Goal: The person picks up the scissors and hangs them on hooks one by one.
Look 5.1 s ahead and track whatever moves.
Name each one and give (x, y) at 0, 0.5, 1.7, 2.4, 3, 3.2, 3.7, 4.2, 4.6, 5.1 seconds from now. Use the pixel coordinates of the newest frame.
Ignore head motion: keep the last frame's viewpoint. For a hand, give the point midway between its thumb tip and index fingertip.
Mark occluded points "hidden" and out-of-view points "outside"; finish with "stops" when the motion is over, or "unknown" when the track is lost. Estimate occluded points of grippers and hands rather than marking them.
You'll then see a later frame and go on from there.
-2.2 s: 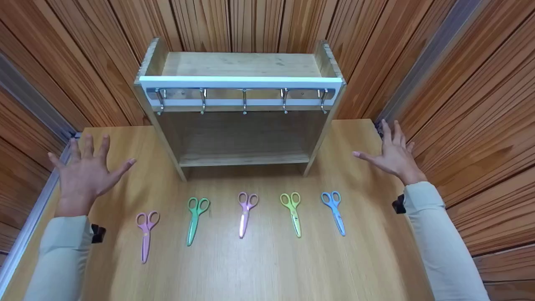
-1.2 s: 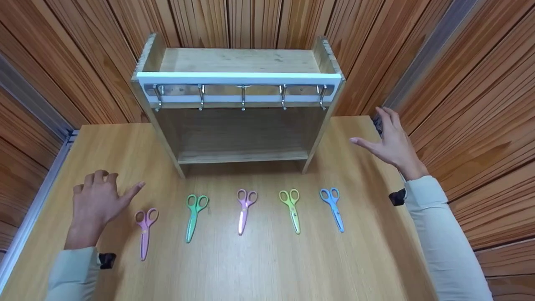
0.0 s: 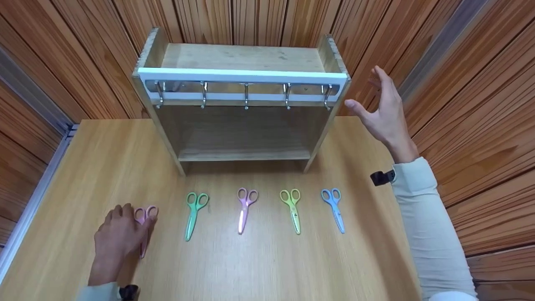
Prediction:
pink scissors: (145, 228) (145, 228) (146, 223) (144, 211) (157, 190) (161, 187) (167, 168) (164, 149) (155, 135) (151, 125)
left hand: (147, 213) (148, 215) (147, 217) (152, 210) (171, 187) (176, 182) (184, 162) (182, 144) (173, 127) (169, 118)
right hand: (363, 84) (347, 70) (330, 62) stops

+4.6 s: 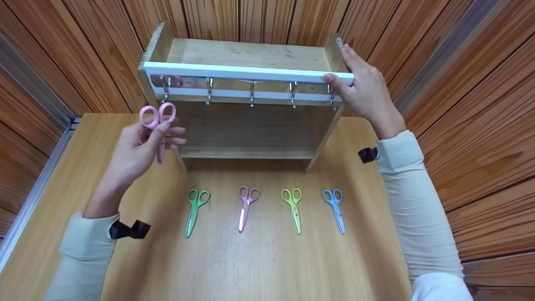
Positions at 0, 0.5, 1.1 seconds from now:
pink scissors: (160, 130) (156, 120) (162, 120)
left hand: (178, 123) (173, 113) (177, 113)

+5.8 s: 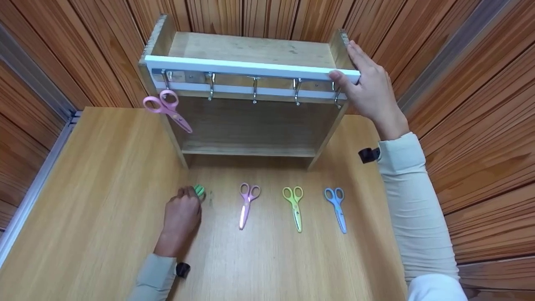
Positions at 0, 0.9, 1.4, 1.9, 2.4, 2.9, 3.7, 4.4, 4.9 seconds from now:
green scissors: (194, 202) (192, 189) (196, 182) (200, 174) (204, 166) (204, 151) (204, 125) (205, 119) (209, 118)
left hand: (198, 194) (201, 190) (205, 184) (211, 171) (216, 161) (215, 147) (215, 120) (216, 112) (215, 116)

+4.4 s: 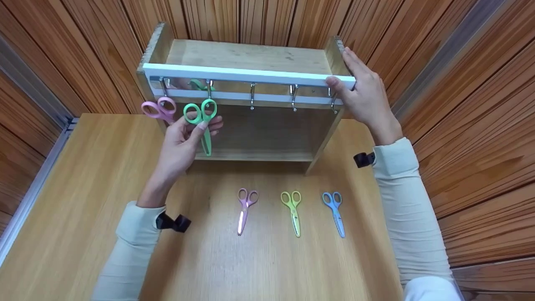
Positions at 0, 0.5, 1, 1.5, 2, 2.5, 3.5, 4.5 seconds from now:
left hand: (214, 118) (213, 122) (214, 137) (223, 158) (239, 173) (249, 193) (247, 197) (251, 200)

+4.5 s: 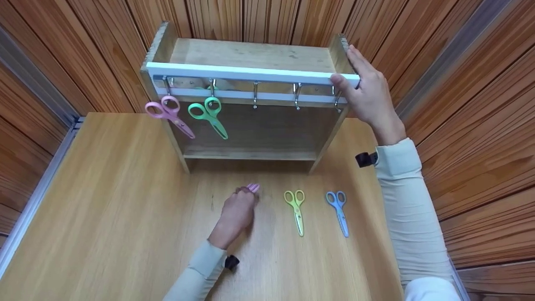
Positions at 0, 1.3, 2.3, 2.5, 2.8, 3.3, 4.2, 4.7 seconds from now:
light pink scissors: (247, 198) (247, 162) (247, 127) (246, 127) (246, 124) (254, 122) stops
left hand: (254, 199) (257, 159) (258, 125) (257, 123) (256, 121) (253, 127) (220, 117) (189, 76)
right hand: (343, 62) (343, 62) (343, 62) (343, 61) (343, 61) (343, 61) (358, 106) (331, 155)

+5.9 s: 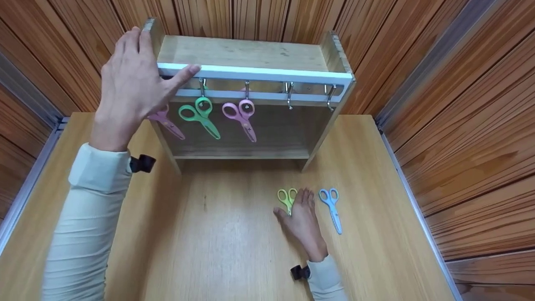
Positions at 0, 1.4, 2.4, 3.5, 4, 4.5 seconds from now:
yellow scissors: (289, 207) (292, 208) (286, 206) (276, 176) (280, 152) (284, 133)
right hand: (293, 200) (295, 205) (286, 207) (273, 175) (275, 151) (279, 130)

